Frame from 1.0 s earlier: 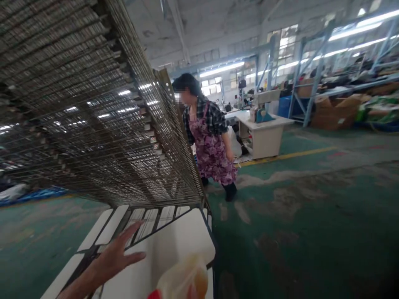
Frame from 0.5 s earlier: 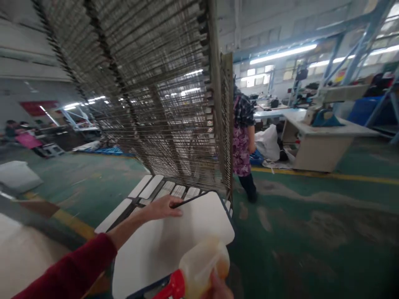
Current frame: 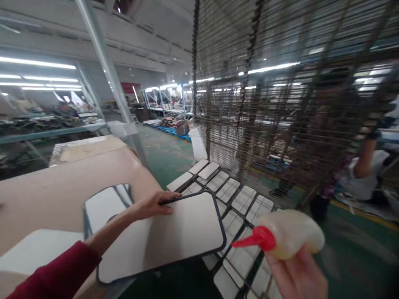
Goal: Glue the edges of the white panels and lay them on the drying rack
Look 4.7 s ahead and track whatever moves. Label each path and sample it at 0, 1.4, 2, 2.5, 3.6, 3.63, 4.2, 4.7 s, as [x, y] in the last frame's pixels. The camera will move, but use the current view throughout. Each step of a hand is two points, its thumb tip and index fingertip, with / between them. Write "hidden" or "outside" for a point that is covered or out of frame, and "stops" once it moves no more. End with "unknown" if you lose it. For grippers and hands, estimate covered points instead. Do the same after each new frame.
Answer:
white panel with dark blue edging: [166, 236] outside [69, 191] outside [57, 210] [58, 210] [58, 211] [68, 214]
glue squeeze bottle with red nozzle: hidden [141, 162] [155, 162] [155, 153] [133, 142] [133, 142] [129, 143] [112, 124]
left hand: [175, 213]/[183, 200] [22, 191]/[51, 185] [107, 192]/[109, 194] [59, 187]/[69, 185] [49, 186]/[73, 180] [49, 186]/[73, 180] [49, 187]/[73, 181] [63, 192]/[80, 187]

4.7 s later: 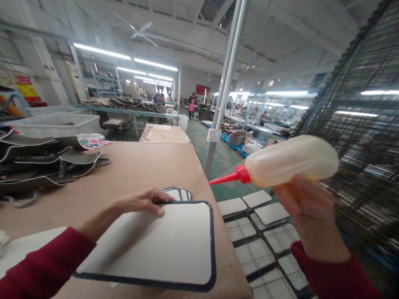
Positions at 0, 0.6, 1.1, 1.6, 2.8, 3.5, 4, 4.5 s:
white panel with dark blue edging: [156, 241] [153, 239] [155, 243] [156, 244] [152, 242] [149, 240] [150, 233] [147, 229]
glue squeeze bottle with red nozzle: [287, 163] [260, 180] [260, 181] [263, 183] [267, 196] [269, 204] stops
left hand: [164, 216]/[177, 210] [160, 213]/[173, 206] [162, 214]/[178, 207] [163, 215]/[179, 208] [162, 211]/[176, 205] [160, 209]/[174, 204] [159, 206]/[174, 200] [159, 202]/[171, 196]
right hand: [306, 166]/[306, 147] [270, 181]/[269, 163] [267, 183]/[266, 168] [271, 188]/[269, 173] [276, 199]/[270, 180] [275, 207]/[269, 185] [277, 211]/[268, 186] [274, 208]/[270, 185]

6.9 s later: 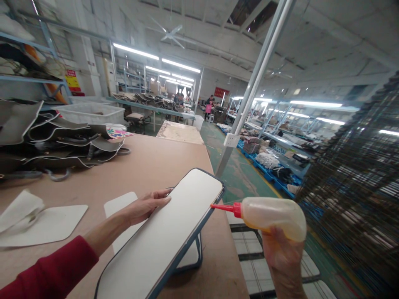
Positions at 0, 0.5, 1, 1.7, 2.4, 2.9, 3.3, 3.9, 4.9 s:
white panel with dark blue edging: [163, 235] [164, 239] [168, 237] [177, 226] [184, 213] [181, 208] [169, 225] [174, 220] [175, 215]
glue squeeze bottle with red nozzle: [269, 216] [266, 220] [266, 226] [268, 232] [267, 243] [266, 256] [310, 206] [289, 208] [317, 204]
left hand: [173, 199]/[180, 191] [175, 198]/[180, 192] [179, 196]/[184, 191] [185, 188]/[188, 185] [191, 181]/[192, 179] [187, 177]/[186, 175] [182, 187]/[184, 181] [182, 190]/[185, 181] [176, 194]/[182, 184]
right hand: [273, 220]/[282, 209] [269, 225]/[275, 212] [270, 231]/[276, 211] [273, 239]/[276, 215] [269, 252]/[279, 223] [275, 263]/[269, 227] [311, 212]/[322, 202] [296, 213]/[303, 198] [322, 215]/[328, 197]

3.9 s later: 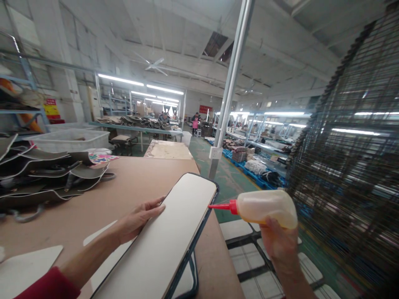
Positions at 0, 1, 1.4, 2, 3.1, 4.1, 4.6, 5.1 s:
white panel with dark blue edging: [162, 241] [162, 235] [165, 241] [173, 242] [170, 230] [165, 224] [175, 236] [178, 238]
glue squeeze bottle with red nozzle: [263, 208] [280, 200] [265, 204] [252, 223] [243, 252] [233, 262] [224, 204] [230, 211]
left hand: [168, 207]/[172, 199] [162, 212]/[169, 201] [171, 204]/[172, 194] [174, 202]/[174, 194] [168, 196]/[168, 191] [162, 194]/[159, 189] [178, 201]/[175, 198] [180, 207]/[186, 202]
right hand: [267, 211]/[273, 197] [283, 209]/[288, 193] [265, 209]/[272, 198] [252, 228]/[261, 210] [241, 265]/[248, 238] [238, 264]/[238, 232] [227, 209]/[236, 198] [233, 212]/[240, 202]

